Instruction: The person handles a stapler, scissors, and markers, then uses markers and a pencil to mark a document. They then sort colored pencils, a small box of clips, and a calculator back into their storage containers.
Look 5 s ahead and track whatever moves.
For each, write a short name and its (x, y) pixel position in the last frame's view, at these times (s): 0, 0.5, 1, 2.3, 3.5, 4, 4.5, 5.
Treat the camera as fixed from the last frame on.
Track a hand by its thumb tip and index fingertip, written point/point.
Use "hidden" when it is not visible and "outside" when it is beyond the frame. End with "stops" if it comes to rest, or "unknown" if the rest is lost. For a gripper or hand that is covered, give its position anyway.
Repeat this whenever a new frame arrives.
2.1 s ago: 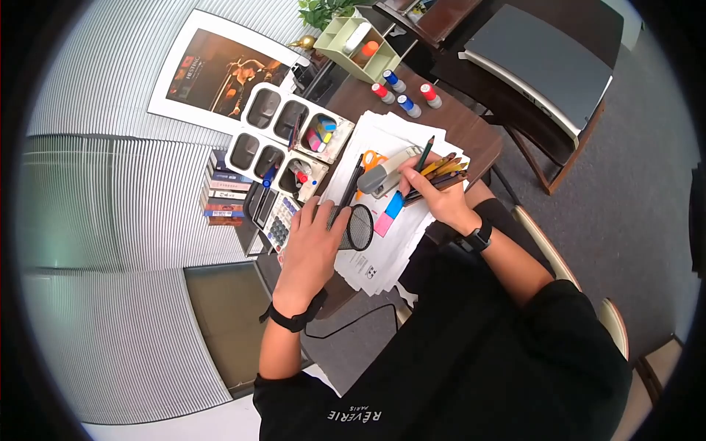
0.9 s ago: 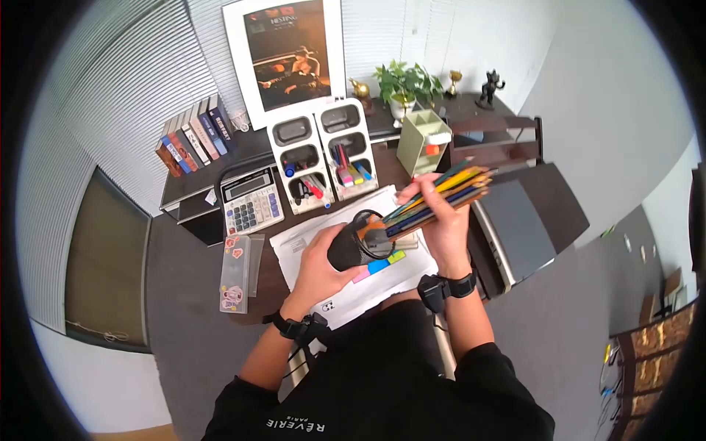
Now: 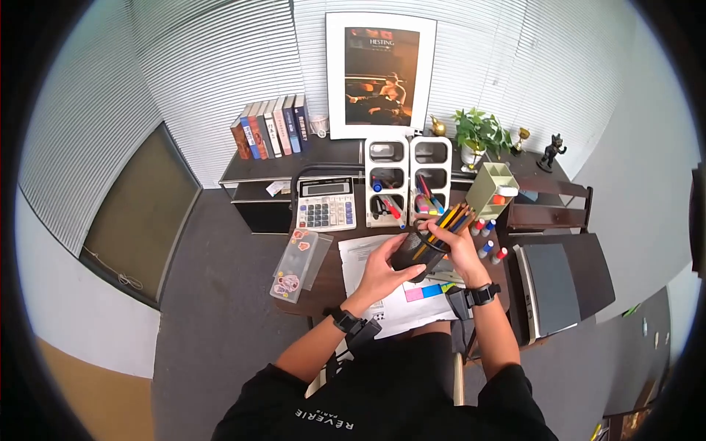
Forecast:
black mesh pen cup: (417, 252) (414, 246) (472, 205) (463, 207) stops
bunch of colored pencils: (443, 228) (428, 211) (492, 177) (459, 189) stops
left hand: (422, 269)/(408, 235) (413, 262)/(400, 231) (384, 269)/(384, 260) (371, 286)/(372, 282) (379, 288)/(382, 282) (381, 292)/(383, 289) (402, 292)/(405, 289) (410, 292)/(412, 289)
right hand: (431, 225)/(425, 224) (414, 254)/(424, 213) (470, 201)/(487, 184) (453, 205)/(484, 186) (537, 205)/(527, 202) (446, 296)/(439, 293) (413, 298)/(415, 294) (419, 299)/(421, 296)

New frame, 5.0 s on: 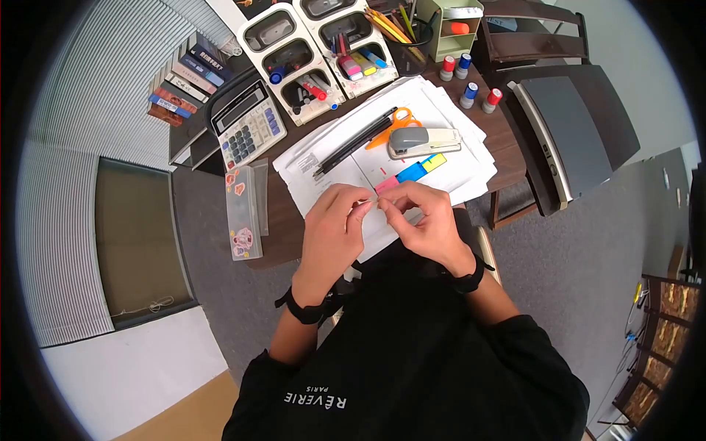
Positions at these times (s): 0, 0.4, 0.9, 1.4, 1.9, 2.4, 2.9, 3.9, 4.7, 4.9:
orange scissors: (393, 127) (393, 127) (393, 127) (393, 127) (393, 127) (393, 127) (393, 127) (394, 126) (408, 198) (410, 225)
left hand: (366, 203)/(367, 198) (366, 208)/(367, 203) (369, 216)/(369, 212) (368, 221)/(372, 214) (371, 216)/(374, 208) (372, 212)/(375, 205) (397, 202)/(398, 193) (357, 200)/(361, 201) (358, 206)/(360, 204) (356, 212)/(355, 210)
right hand: (384, 206)/(386, 202) (386, 208)/(387, 202) (387, 211)/(388, 205) (389, 214)/(389, 207) (392, 209)/(393, 204) (393, 206)/(392, 201) (410, 195)/(410, 190) (411, 124)/(405, 117) (401, 218)/(394, 186) (397, 242)/(393, 220)

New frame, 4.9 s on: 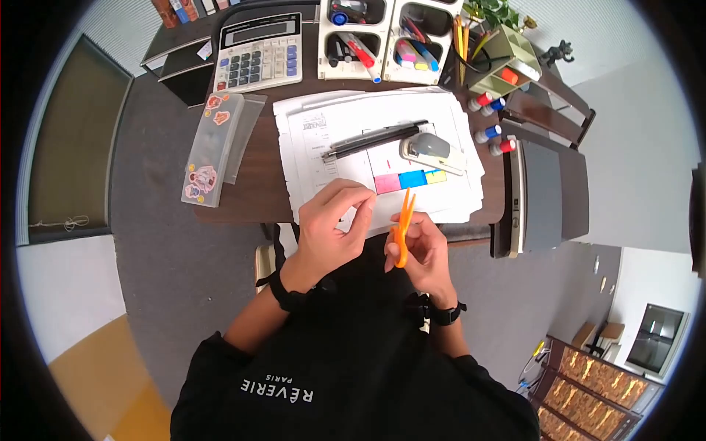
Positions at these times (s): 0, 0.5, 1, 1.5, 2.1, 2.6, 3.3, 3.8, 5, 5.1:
orange scissors: (404, 229) (396, 234) (395, 230) (395, 229) (395, 237) (394, 236) (395, 230) (399, 229) (427, 182) (425, 178)
left hand: (369, 199)/(370, 197) (375, 209)/(382, 201) (375, 207)/(384, 197) (377, 208)/(386, 198) (378, 205)/(387, 197) (379, 204)/(385, 197) (379, 206)/(387, 197) (382, 202)/(388, 196) (395, 184)/(397, 184) (396, 181)/(396, 180)
right hand: (391, 242)/(393, 219) (383, 253)/(386, 219) (389, 248)/(394, 214) (392, 247)/(395, 214) (386, 260)/(377, 232) (382, 257)/(377, 225) (391, 251)/(373, 229) (408, 245)/(377, 237) (412, 190)/(417, 173) (411, 187)/(418, 172)

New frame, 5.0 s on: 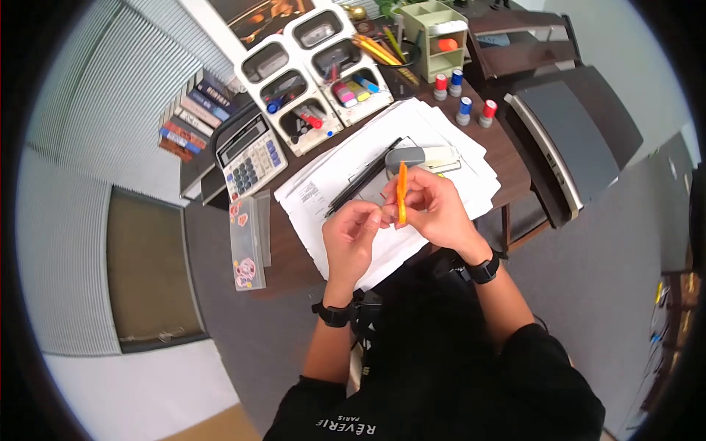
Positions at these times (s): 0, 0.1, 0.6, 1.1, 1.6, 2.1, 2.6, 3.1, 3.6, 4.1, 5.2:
orange scissors: (403, 195) (401, 193) (402, 195) (405, 194) (394, 202) (393, 203) (380, 205) (375, 209) stops
left hand: (378, 212)/(381, 211) (380, 208)/(382, 207) (384, 207)/(386, 198) (380, 207)/(384, 199) (380, 208)/(383, 208) (381, 212)/(382, 209) (336, 198)/(337, 199) (335, 200)/(335, 200) (337, 200)/(338, 198) (338, 202)/(339, 198) (347, 198)/(346, 194)
right hand: (395, 209)/(390, 192) (395, 206)/(392, 190) (401, 207)/(393, 190) (404, 207)/(394, 187) (400, 215)/(391, 200) (395, 222)/(395, 211) (391, 221)/(389, 199) (390, 219)/(382, 196) (391, 220)/(383, 197) (391, 221)/(383, 198) (395, 226)/(386, 203)

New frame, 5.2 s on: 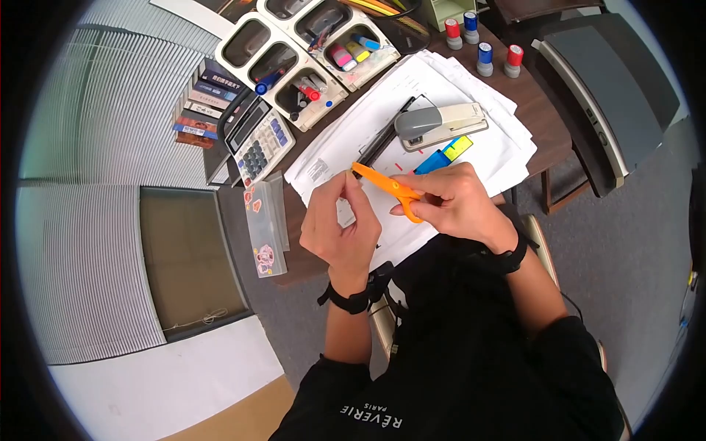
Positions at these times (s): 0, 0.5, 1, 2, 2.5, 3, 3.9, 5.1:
orange scissors: (392, 190) (395, 203) (399, 229) (406, 223) (405, 222) (407, 220) (405, 229) (470, 188)
left hand: (349, 178)/(345, 176) (347, 181)/(344, 179) (352, 200)/(348, 196) (356, 201)/(355, 198) (350, 203)/(350, 201) (352, 202)/(351, 199) (358, 202)/(356, 198) (338, 140)/(338, 145)
right hand: (411, 204)/(398, 178) (399, 227)/(390, 210) (406, 245)/(384, 245) (411, 247)/(406, 220) (414, 244)/(408, 214) (414, 241)/(409, 211) (402, 254)/(391, 234) (459, 217)/(452, 178)

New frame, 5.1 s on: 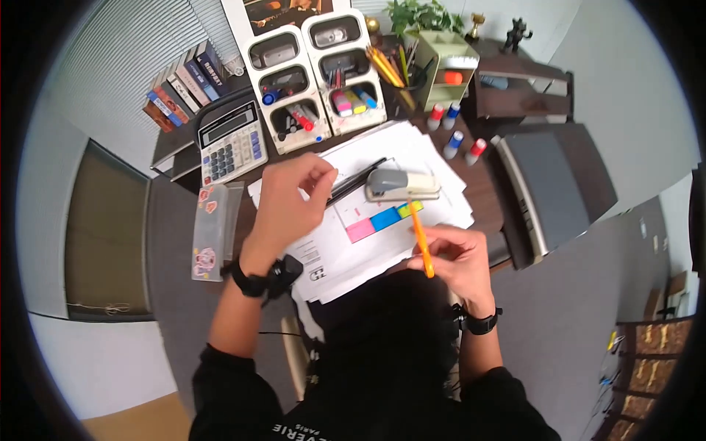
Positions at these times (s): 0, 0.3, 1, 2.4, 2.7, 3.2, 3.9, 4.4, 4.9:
orange scissors: (421, 239) (443, 160) (415, 145) (414, 152) stops
bunch of black pencils: (355, 182) (355, 182) (351, 181) (344, 175) (347, 154) (347, 146) (357, 155) (358, 175) (353, 165)
gray stapler: (403, 185) (403, 185) (403, 185) (395, 202) (395, 204) (394, 202) (400, 202) (393, 197) (393, 197)
left hand: (331, 173)/(328, 176) (340, 147)/(340, 148) (351, 195)/(362, 169) (340, 183)/(351, 167) (340, 167)/(348, 152) (347, 157)/(353, 148) (361, 179)/(369, 169) (359, 194)/(371, 189) (357, 183)/(376, 178)
right hand: (411, 259)/(412, 228) (446, 181)/(450, 150) (424, 157)/(427, 144) (377, 211)/(383, 182) (379, 213)/(385, 183) (378, 213)/(385, 183) (382, 212)/(388, 181) (388, 176)/(373, 153) (403, 162)/(407, 151)

